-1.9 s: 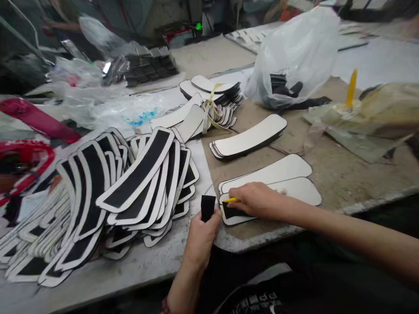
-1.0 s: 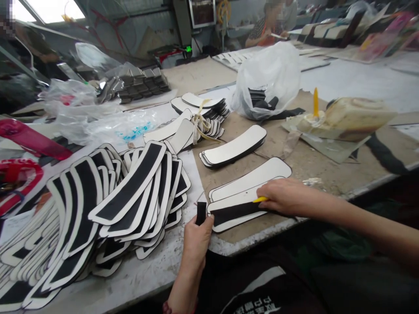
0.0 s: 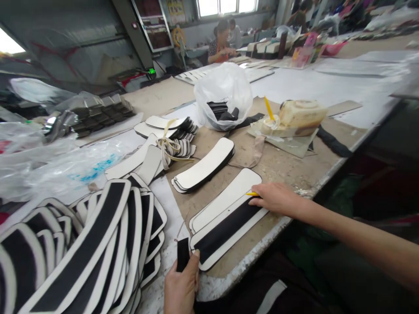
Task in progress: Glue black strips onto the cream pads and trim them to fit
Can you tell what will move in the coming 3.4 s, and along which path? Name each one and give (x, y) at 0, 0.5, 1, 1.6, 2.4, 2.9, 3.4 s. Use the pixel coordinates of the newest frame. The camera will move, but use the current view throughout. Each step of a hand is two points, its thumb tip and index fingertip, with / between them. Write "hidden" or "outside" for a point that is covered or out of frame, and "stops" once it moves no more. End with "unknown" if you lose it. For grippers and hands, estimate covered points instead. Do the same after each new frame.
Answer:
yellow-handled glue brush: (255, 194) (264, 191) (274, 188) (289, 207) (291, 232) (273, 224) (265, 226)
bunch of black strips: (183, 254) (187, 251) (185, 253) (164, 284) outside outside outside
curved cream pad: (228, 229) (228, 229) (234, 227) (228, 241) (225, 265) (205, 260) (202, 259)
black strip: (227, 229) (230, 225) (232, 221) (234, 221) (229, 235) (213, 238) (208, 244)
left hand: (202, 246)/(198, 257) (206, 246)/(203, 257) (203, 246)/(196, 258) (183, 271)/(176, 283) (169, 301)/(166, 296) (153, 307)/(150, 299) (151, 300)/(147, 295)

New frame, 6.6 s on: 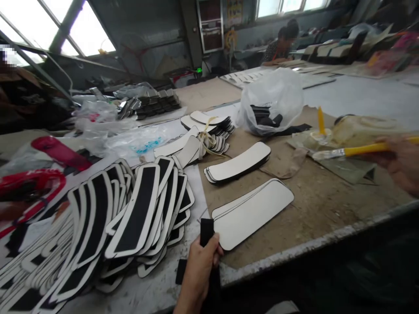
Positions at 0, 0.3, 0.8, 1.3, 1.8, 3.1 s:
yellow-handled glue brush: (357, 150) (266, 212) (260, 212) (295, 194) (284, 220) (279, 219)
left hand: (219, 231)/(219, 250) (218, 236)/(217, 248) (216, 238)/(216, 248) stops
right hand: (382, 133)/(377, 139) (275, 198)/(270, 203) (261, 202)/(262, 204) (293, 191)/(292, 191) (275, 218)/(271, 218) (281, 218)/(277, 216)

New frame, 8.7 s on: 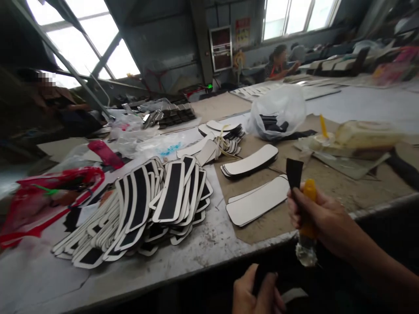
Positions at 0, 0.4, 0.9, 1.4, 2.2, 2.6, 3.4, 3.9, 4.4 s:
yellow-handled glue brush: (308, 218) (318, 201) (310, 200) (319, 202) (241, 213) (241, 214) (238, 214) (290, 202) (279, 193)
bunch of black strips: hidden (218, 217) (217, 210) (205, 212) (211, 235) (211, 229) (214, 230) stops
curved cream pad: (259, 201) (259, 201) (255, 196) (246, 198) (249, 207) (250, 208) (256, 209) (250, 210) (249, 208)
black strip: (295, 178) (293, 207) (290, 211) (299, 216) (237, 225) (238, 226) (238, 227) (252, 220) (249, 218)
right hand: (290, 192)/(293, 204) (295, 202)/(301, 213) (290, 202)/(295, 213) (298, 207)/(300, 217) (234, 219)/(244, 224) (234, 219)/(242, 224) (234, 220)/(239, 221) (281, 207)/(287, 211) (273, 198)/(279, 197)

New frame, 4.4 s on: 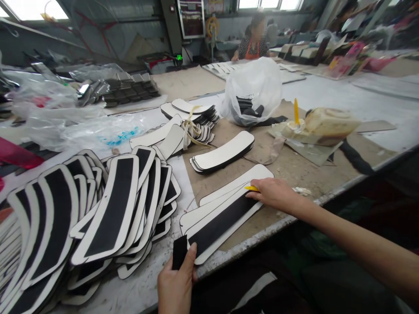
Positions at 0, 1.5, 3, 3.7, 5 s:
yellow-handled glue brush: (255, 188) (278, 177) (282, 185) (289, 211) (279, 200)
bunch of black strips: (179, 252) (171, 257) (159, 269) (159, 267) (154, 266)
curved cream pad: (224, 222) (225, 218) (216, 219) (239, 221) (233, 220)
black strip: (223, 222) (225, 218) (216, 219) (239, 221) (232, 220)
left hand: (196, 242)/(192, 267) (191, 246)/(184, 273) (189, 250)/(181, 270) (182, 256)/(180, 258) (175, 253)/(176, 246)
right hand: (249, 194)/(255, 192) (260, 170)/(268, 176) (261, 188)/(267, 190) (265, 199)/(264, 199) (257, 201)/(262, 208)

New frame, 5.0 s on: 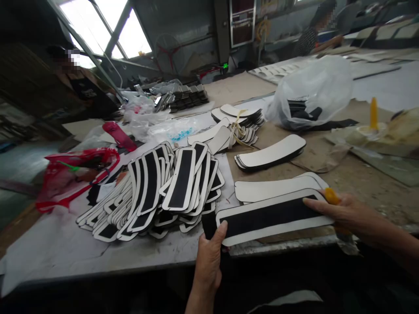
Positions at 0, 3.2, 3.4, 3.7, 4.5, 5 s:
yellow-handled glue brush: (335, 204) outside (403, 145) (328, 199) (353, 193) (336, 211)
bunch of black strips: (209, 225) hidden hidden (244, 211) (242, 215) (241, 216)
curved cream pad: (274, 216) (181, 177) stops
black strip: (272, 216) (181, 177) stops
right hand: (306, 200)/(311, 210) outside unknown

